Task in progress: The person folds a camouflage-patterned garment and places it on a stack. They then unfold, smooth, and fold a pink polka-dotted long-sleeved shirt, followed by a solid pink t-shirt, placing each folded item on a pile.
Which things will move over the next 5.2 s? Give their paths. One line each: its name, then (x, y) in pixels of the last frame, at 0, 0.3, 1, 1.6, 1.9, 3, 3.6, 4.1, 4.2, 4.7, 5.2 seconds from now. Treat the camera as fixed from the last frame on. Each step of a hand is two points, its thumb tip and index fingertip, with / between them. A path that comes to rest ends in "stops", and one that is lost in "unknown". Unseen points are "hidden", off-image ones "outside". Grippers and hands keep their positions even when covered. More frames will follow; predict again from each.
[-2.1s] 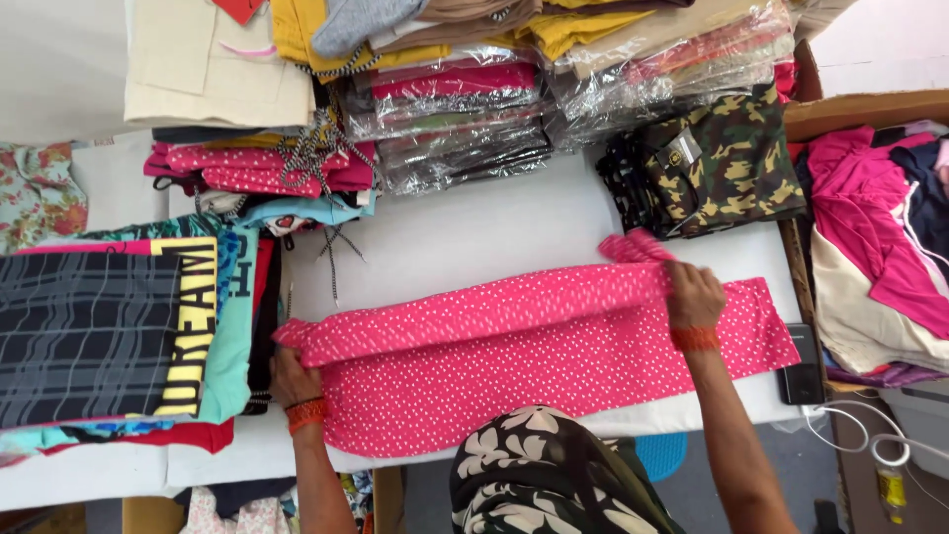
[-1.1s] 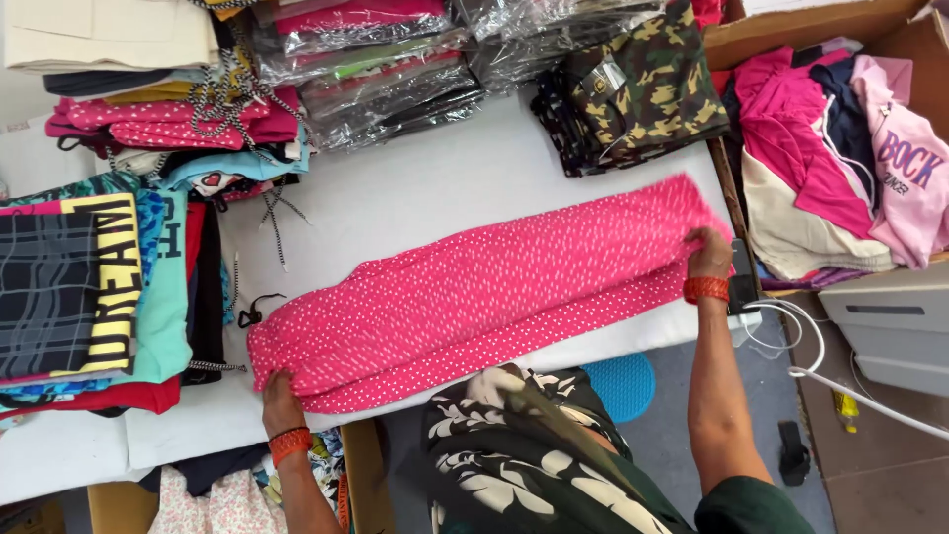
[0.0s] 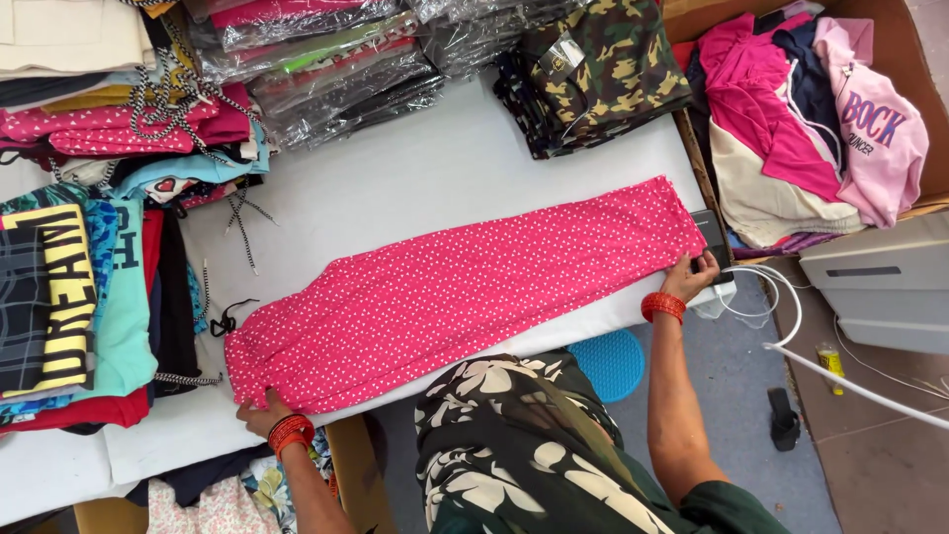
pink polka-dot pants: (472, 292) (471, 295) (472, 294) (474, 292) (475, 297) (453, 278) (476, 277) (479, 282) (477, 284) (482, 276) (479, 276)
left hand: (269, 391)/(248, 398) (282, 390)/(254, 393) (273, 391)/(265, 413) (281, 401)/(273, 412) (271, 397)/(260, 418) (148, 291)/(132, 305) (258, 369)/(230, 379) (276, 384)/(231, 388) (284, 382)/(220, 390) (396, 252)/(394, 236) (380, 238)/(386, 231)
right hand: (684, 254)/(706, 247) (689, 244)/(715, 248) (685, 243)/(716, 236) (698, 249)/(723, 233) (691, 243)/(723, 235) (728, 162)/(731, 171) (709, 212)/(730, 223) (710, 225)/(731, 227) (696, 222)/(731, 212) (525, 255)/(523, 225) (515, 220)/(514, 209)

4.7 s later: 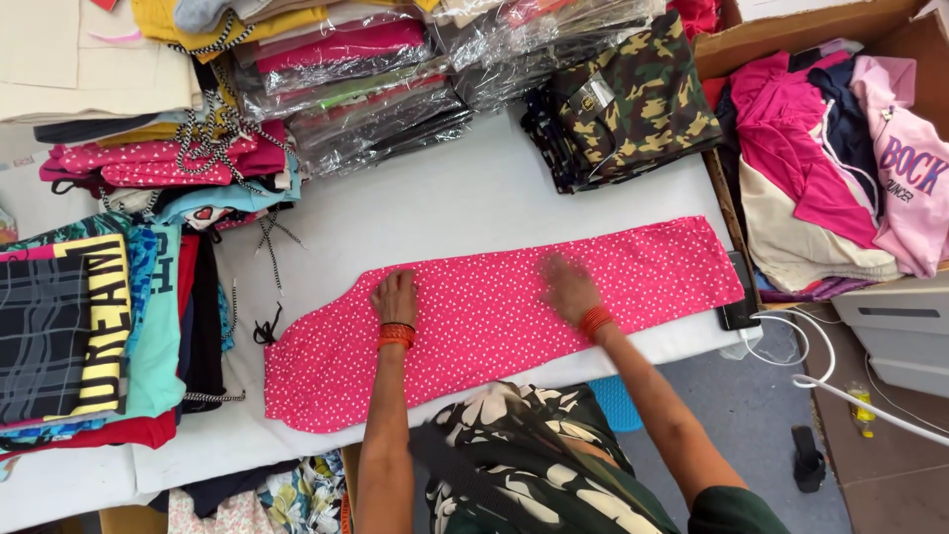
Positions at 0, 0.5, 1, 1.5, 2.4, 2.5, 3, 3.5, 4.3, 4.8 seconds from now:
pink polka-dot pants: (497, 314) (494, 314) (493, 312) (493, 312) (502, 306) (498, 303) (501, 303) (490, 314) (485, 312) (426, 331)
left hand: (413, 286)/(411, 271) (398, 272)/(404, 265) (395, 271)/(401, 268) (391, 271)/(396, 265) (465, 293)/(446, 266) (453, 281)/(432, 254) (433, 265)/(412, 244) (364, 280)/(345, 267) (398, 287)/(386, 272) (410, 296)/(436, 290)
right hand: (541, 296)/(540, 265) (532, 260)/(532, 249) (532, 264)/(534, 252) (532, 251)/(535, 246) (570, 278)/(589, 238) (592, 253)/(614, 219) (641, 206)/(646, 182) (682, 237)/(710, 212) (692, 241)/(712, 230) (471, 327)/(455, 306)

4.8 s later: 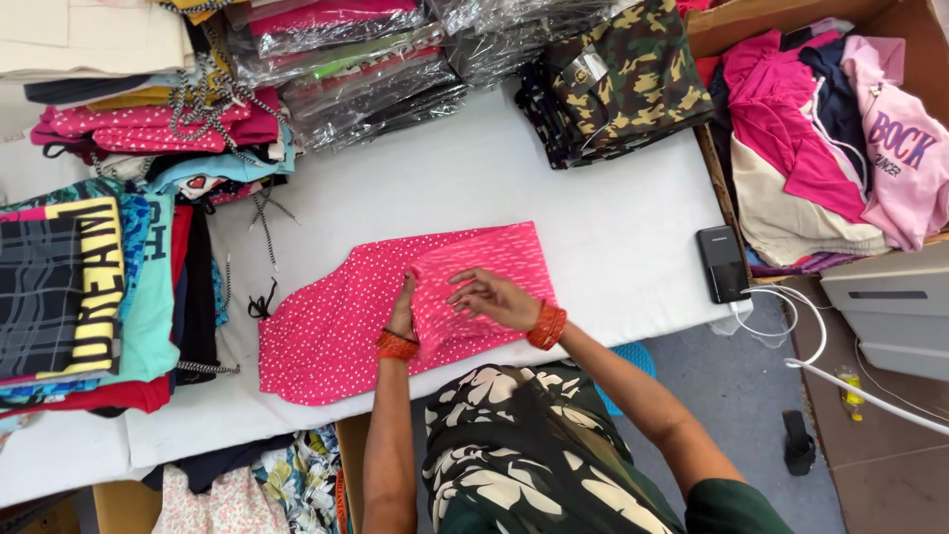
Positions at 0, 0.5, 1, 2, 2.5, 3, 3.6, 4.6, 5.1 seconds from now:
pink polka-dot pants: (423, 309) (416, 308) (471, 293) stops
left hand: (407, 275)/(433, 269) (450, 257)/(450, 245) (669, 212)/(659, 219) (423, 271)/(412, 266) (431, 297)/(410, 259) (433, 308)/(425, 286) (492, 342)/(492, 310) (452, 255)/(440, 227) (488, 290)/(466, 258)
right hand: (468, 303)/(452, 283) (458, 376)/(446, 341) (500, 297)/(513, 255) (554, 310)/(563, 298) (563, 312)/(572, 299) (568, 312)/(576, 301) (528, 272)/(533, 233) (583, 291)/(606, 260) (559, 264)/(585, 232)

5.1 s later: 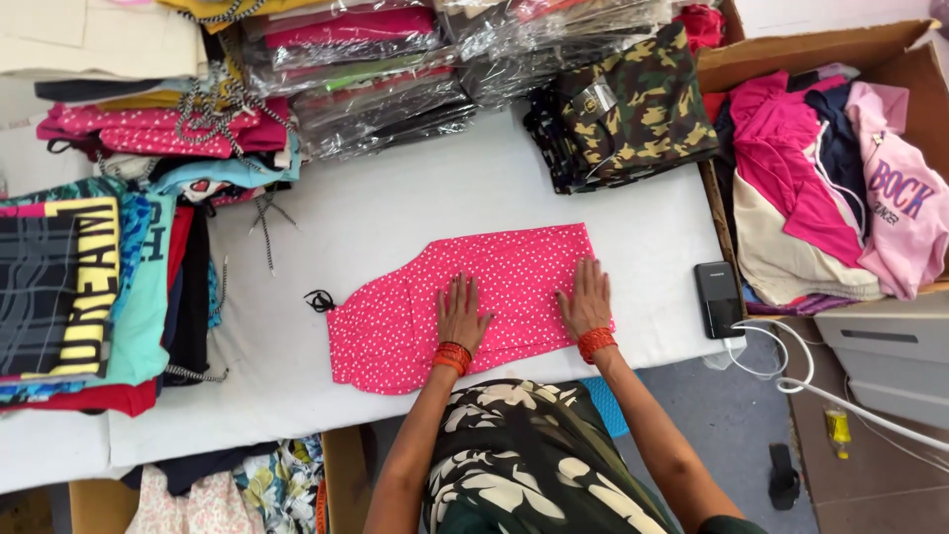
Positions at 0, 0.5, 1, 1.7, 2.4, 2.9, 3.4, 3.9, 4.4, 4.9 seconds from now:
pink polka-dot pants: (474, 306) (474, 313) (474, 309) (537, 298) (500, 292) (486, 301) (482, 292) (479, 296) (479, 299) (482, 306)
left hand: (489, 309)/(468, 276) (430, 307)/(403, 292) (468, 295)/(469, 272) (544, 291)/(553, 270) (523, 335)/(545, 335) (467, 377)/(472, 379) (443, 352)/(419, 333) (446, 330)/(430, 305) (461, 309)/(444, 276) (485, 278)/(480, 250)
right hand: (561, 288)/(589, 257) (587, 278)/(612, 263) (584, 271)/(593, 267) (650, 252)/(648, 247) (453, 300)/(458, 279) (504, 305)/(499, 296) (550, 350)/(550, 340) (545, 343)/(545, 333) (509, 349)/(511, 309) (491, 276)/(500, 240)

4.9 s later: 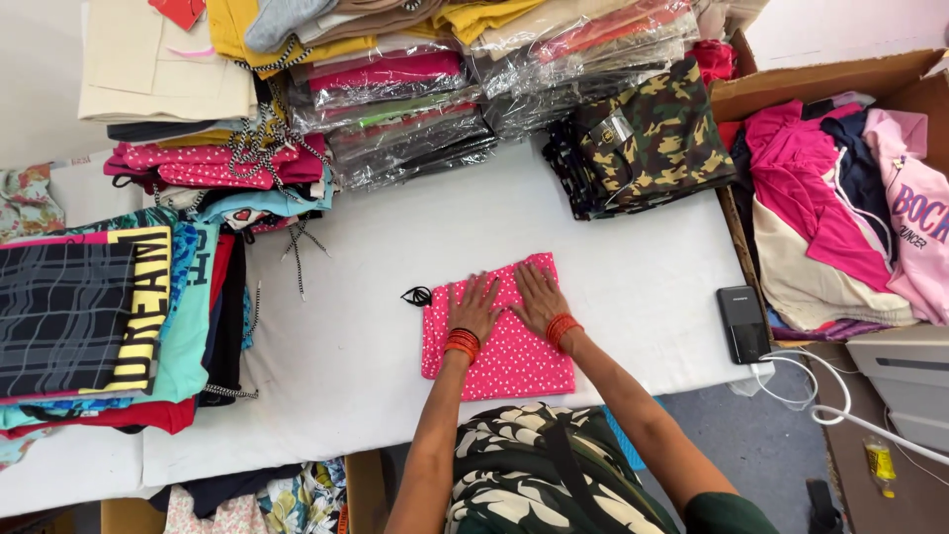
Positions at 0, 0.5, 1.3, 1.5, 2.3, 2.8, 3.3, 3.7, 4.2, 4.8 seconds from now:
pink polka-dot pants: (498, 332) (498, 332) (498, 329) (497, 329) (496, 327) (495, 325) (513, 317) (493, 323) stops
left hand: (502, 305)/(497, 278) (451, 295)/(440, 273) (437, 334)/(419, 311) (443, 330)/(424, 326) (443, 324)/(437, 328) (484, 340)/(472, 308) (510, 311)/(510, 284) (555, 274)/(558, 274) (546, 256)/(545, 260) (465, 328)/(445, 303)
right hand: (508, 302)/(516, 267) (522, 279)/(541, 247) (550, 360)/(572, 322) (542, 356)/(564, 319) (532, 362)/(547, 324) (518, 361)/(526, 322) (566, 391)/(571, 356) (547, 355)/(572, 351) (547, 356)/(567, 378) (511, 311)/(511, 271)

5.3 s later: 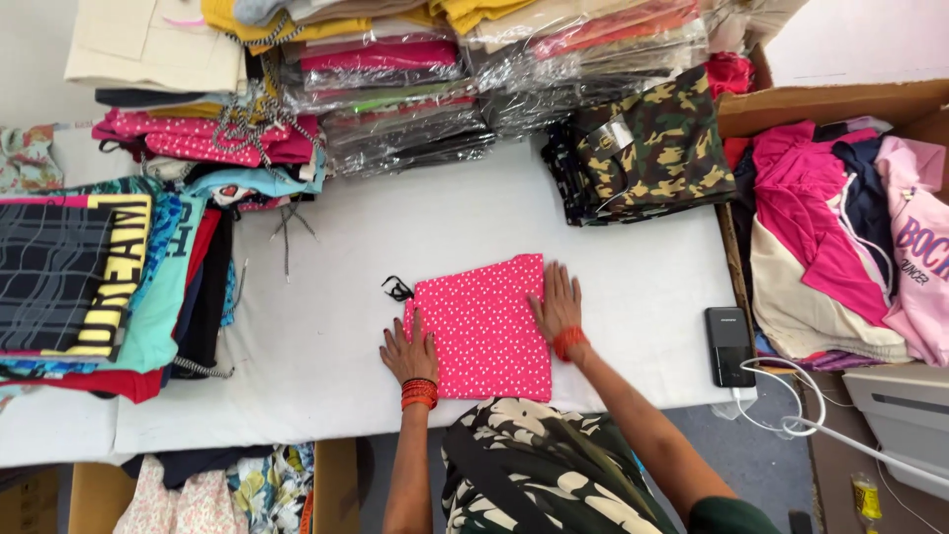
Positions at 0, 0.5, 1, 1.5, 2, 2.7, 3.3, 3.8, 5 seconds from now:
pink polka-dot pants: (479, 331) (476, 334) (483, 337) (623, 214) (682, 147) (674, 137) (680, 149) (665, 148) (665, 148)
left hand: (430, 334)/(415, 310) (426, 328)/(406, 328) (433, 326)/(417, 313) (548, 223)/(536, 202) (618, 153)/(600, 142) (656, 146)/(653, 106) (636, 154)/(626, 113) (551, 197)/(541, 167) (505, 274)/(498, 249)
right hand: (527, 292)/(552, 261) (528, 336)/(552, 303) (527, 324)/(539, 307) (682, 215)/(695, 198) (735, 130)/(750, 119) (675, 111)/(704, 78) (657, 118)/(685, 98) (712, 135)/(742, 110) (862, 227)/(858, 229)

